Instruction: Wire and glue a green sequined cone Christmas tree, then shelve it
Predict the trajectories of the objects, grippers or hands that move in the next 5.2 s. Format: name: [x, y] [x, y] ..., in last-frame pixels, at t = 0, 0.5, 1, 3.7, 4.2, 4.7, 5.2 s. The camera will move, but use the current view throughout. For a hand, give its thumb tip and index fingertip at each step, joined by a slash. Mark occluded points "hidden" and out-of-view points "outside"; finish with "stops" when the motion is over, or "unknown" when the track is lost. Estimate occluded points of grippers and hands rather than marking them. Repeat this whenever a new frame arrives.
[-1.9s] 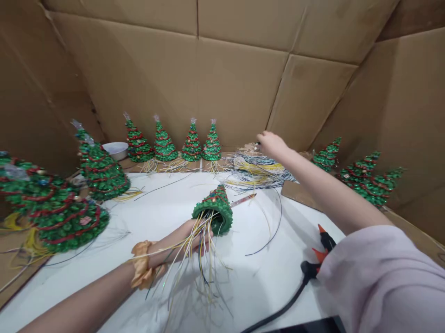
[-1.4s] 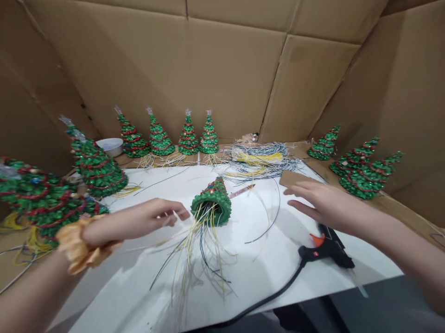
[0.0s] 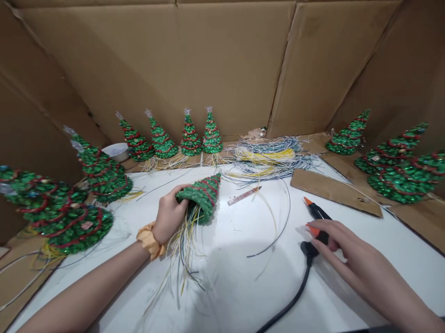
green sequined cone Christmas tree: [204, 197] [193, 194] [201, 202] [200, 193] [204, 188] [209, 181] [225, 151]
left hand: [186, 199]/[192, 187] [179, 196]/[182, 187] [191, 203]/[178, 185] unknown
right hand: [314, 243]/[307, 228] [221, 183]/[219, 194] [211, 188]/[214, 183] [226, 174]/[221, 176] [230, 170]/[225, 178] [233, 167]/[229, 178] [258, 138]/[252, 151]

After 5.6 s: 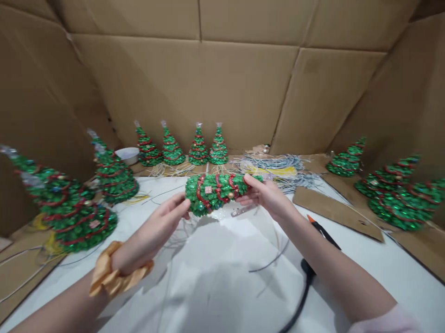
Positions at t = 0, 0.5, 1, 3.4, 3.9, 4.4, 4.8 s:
green sequined cone Christmas tree: [216, 191] [207, 207] hidden [182, 200] stops
thin yellow and white wire: hidden hidden hidden hidden hidden [291, 153] [229, 179]
left hand: [193, 199]/[200, 193] [185, 205]/[186, 208] unknown
right hand: [242, 175]/[239, 187] [234, 185]/[230, 202] [258, 213]/[256, 212] [252, 209]/[244, 212] [249, 201]/[242, 200] [299, 139]/[301, 144] [247, 156]/[247, 158]

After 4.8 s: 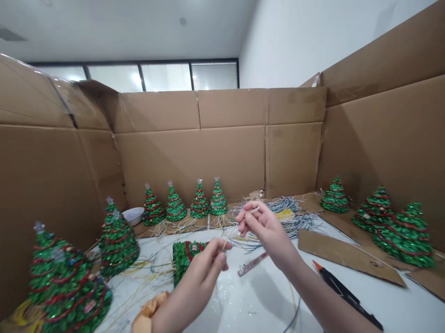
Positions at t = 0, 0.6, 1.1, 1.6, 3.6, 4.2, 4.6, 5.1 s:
thin yellow and white wire: [235, 230] [213, 244] [209, 247] [202, 225] [186, 211] [185, 239] [184, 244] [183, 237]
left hand: [226, 253]/[231, 253] [193, 259]/[190, 275] [188, 256]/[184, 272] [171, 249]/[175, 257] [167, 233]/[169, 239] [186, 237]/[185, 247] [186, 242]/[186, 250] [175, 239]/[173, 248]
right hand: [245, 210]/[247, 211] [246, 208]/[239, 214] [248, 219]/[239, 216] [230, 192]/[228, 186] unknown

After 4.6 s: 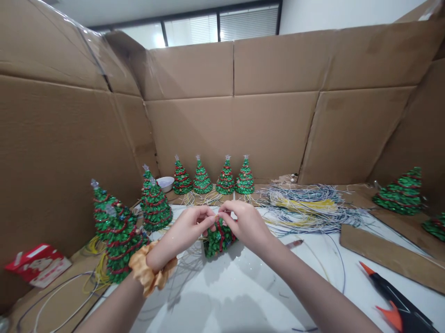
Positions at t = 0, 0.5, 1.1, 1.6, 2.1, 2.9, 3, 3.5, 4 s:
thin yellow and white wire: [216, 216] [215, 209] [201, 232] [212, 226] hidden hidden hidden hidden hidden
left hand: [219, 215]/[218, 221] [209, 210]/[206, 218] [182, 208]/[179, 213] [208, 225]/[208, 225] [215, 233]/[214, 232] [218, 237]/[220, 233] stops
right hand: [221, 215]/[219, 218] [229, 210]/[225, 215] [226, 221]/[222, 224] [225, 222]/[221, 225] [221, 221]/[219, 227] [231, 224]/[224, 227] [232, 221]/[226, 221] [231, 222]/[229, 226] [228, 225]/[226, 228]

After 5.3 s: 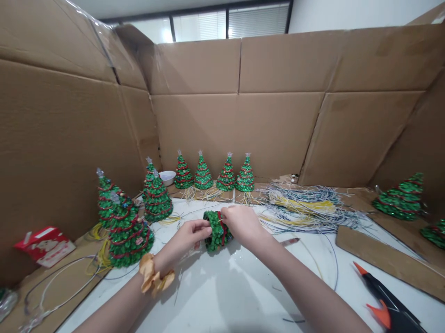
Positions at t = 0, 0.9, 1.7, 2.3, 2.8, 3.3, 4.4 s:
thin yellow and white wire: hidden hidden [188, 261] [189, 265] [189, 267] [190, 272] [193, 279]

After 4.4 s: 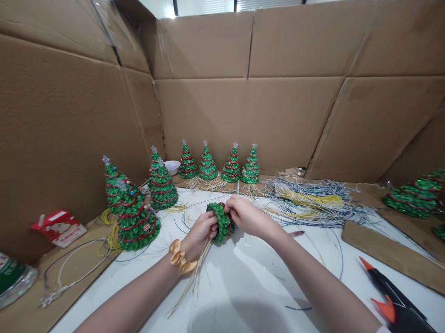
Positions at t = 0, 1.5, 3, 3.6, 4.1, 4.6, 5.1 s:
green sequined cone Christmas tree: [222, 222] [221, 221] [208, 224] [226, 222] [236, 220] [237, 220] [249, 221]
black and orange glue gun: [391, 292] [391, 292] [391, 292] [391, 292] [391, 292] [404, 297] [365, 222]
left hand: [225, 220]/[221, 219] [224, 226]/[225, 218] [218, 228]/[213, 238] [243, 237]/[232, 242] [251, 242]/[239, 240] [251, 244]/[241, 243] [251, 250]/[250, 246]
right hand: [234, 212]/[225, 217] [220, 224]/[224, 214] [220, 236]/[220, 231] [243, 249]/[244, 236] [372, 295]/[366, 313] [400, 312]/[382, 317] [383, 260]/[385, 250]

